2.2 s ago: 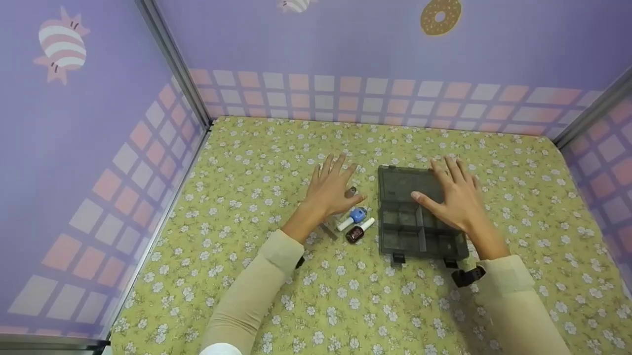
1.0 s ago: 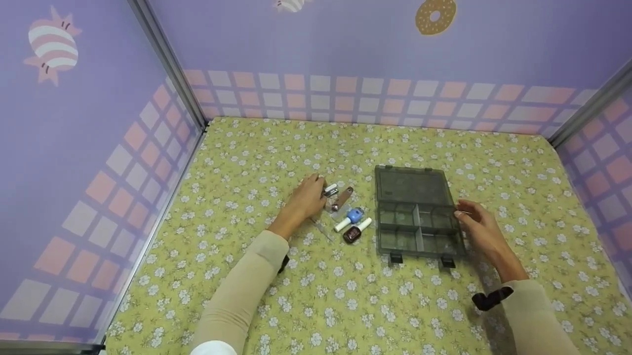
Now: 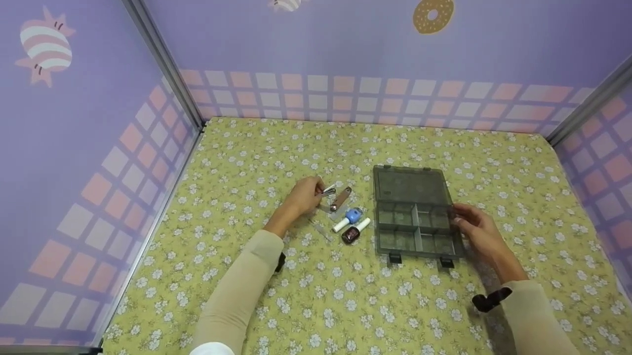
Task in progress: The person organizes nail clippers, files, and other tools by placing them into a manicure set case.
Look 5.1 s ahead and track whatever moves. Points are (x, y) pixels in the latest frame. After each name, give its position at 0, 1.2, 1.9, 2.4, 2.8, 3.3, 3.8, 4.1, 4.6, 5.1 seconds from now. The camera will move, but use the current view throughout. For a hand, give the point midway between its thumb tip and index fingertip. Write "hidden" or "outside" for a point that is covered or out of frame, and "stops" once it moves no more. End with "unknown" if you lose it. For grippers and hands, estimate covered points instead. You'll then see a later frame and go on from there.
small shiny nail file: (329, 187) (397, 204) hidden hidden hidden hidden hidden hidden hidden hidden
small silver nail clipper: (328, 193) (328, 193) (328, 193) (328, 193) (328, 193) (326, 193) (328, 192) (328, 190) (358, 197) (396, 224)
left hand: (321, 187) (387, 201) (396, 207) (358, 189) (331, 183) (318, 188) (323, 188) (323, 186) (352, 195) (388, 221)

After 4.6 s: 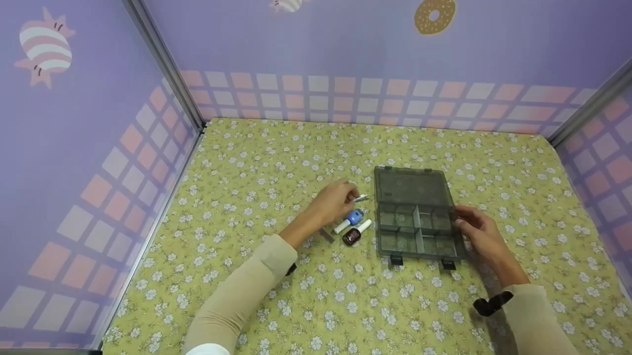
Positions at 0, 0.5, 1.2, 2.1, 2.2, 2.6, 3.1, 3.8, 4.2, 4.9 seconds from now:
small silver nail clipper: (359, 198) (397, 225) (398, 236) stops
large brown nail clipper: (342, 200) (342, 200) (342, 200) (342, 197) (343, 197) (343, 198) (347, 194) (394, 224) (404, 238) (397, 246)
left hand: (353, 196) (389, 223) (397, 230) (342, 194) (342, 195) (338, 196) (344, 193) (389, 221) (400, 234) (377, 219)

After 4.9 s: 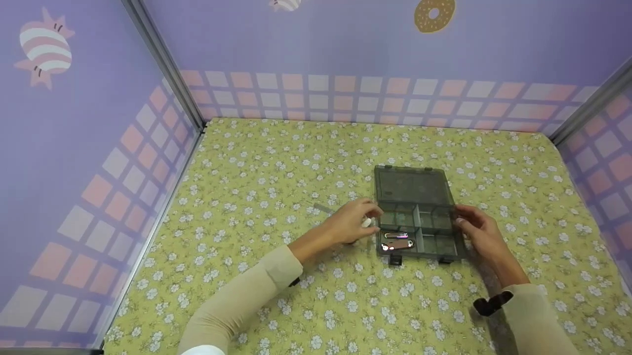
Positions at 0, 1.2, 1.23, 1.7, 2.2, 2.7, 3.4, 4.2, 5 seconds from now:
blue nail polish bottle: hidden (354, 216) (354, 216) (358, 208) (398, 203) (438, 211) (442, 215) (437, 221) (437, 221)
left hand: (377, 218) (356, 211) (356, 211) (361, 203) (401, 200) (438, 208) (445, 212) (397, 206) (365, 225)

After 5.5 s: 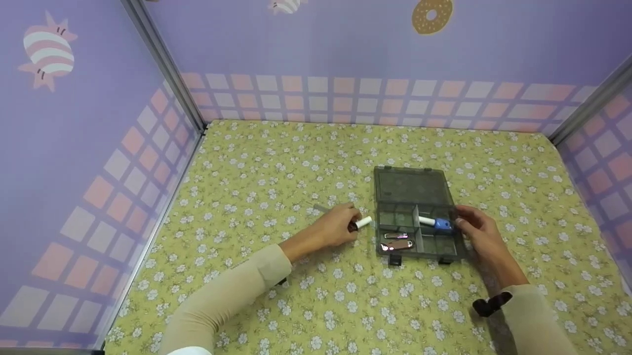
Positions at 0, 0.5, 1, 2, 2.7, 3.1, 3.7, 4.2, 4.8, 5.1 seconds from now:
dark red nail polish bottle: (357, 226) (370, 206) (415, 212) (438, 227) stops
translucent glass nail file: (339, 214) (339, 214) (339, 214) (339, 214) hidden hidden hidden (354, 213) stops
left hand: (355, 223) (370, 205) (413, 211) (436, 215) (388, 204) (359, 204) (345, 204) (346, 208) stops

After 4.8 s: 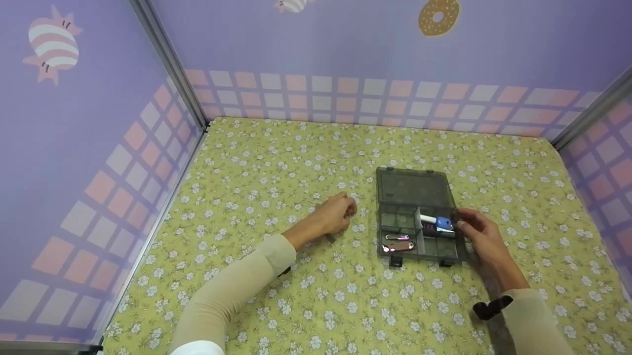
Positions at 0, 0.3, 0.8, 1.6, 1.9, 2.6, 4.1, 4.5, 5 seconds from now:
translucent glass nail file: (357, 213) (357, 213) (357, 214) (366, 212) (386, 211) hidden (438, 245) stops
left hand: (348, 211) (348, 211) (349, 210) (360, 208) (377, 209) (431, 224) (380, 208) (344, 197) (324, 203)

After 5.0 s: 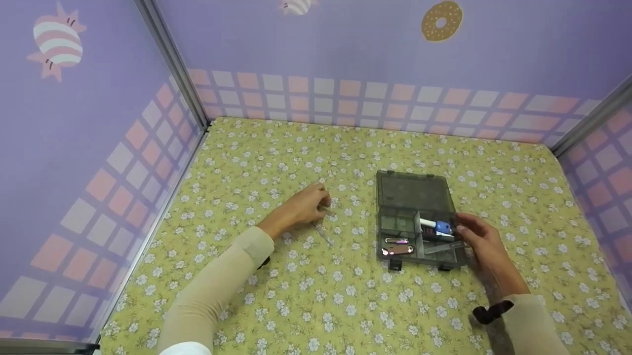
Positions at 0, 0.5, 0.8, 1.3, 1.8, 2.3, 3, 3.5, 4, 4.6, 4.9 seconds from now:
translucent glass nail file: (325, 209) (327, 209) (327, 210) (358, 210) (422, 220) (452, 237) hidden hidden (437, 253) stops
left hand: (324, 205) (323, 205) (322, 206) (352, 206) (409, 218) (444, 231) (451, 243) (444, 242) (394, 220) (346, 215) (331, 222)

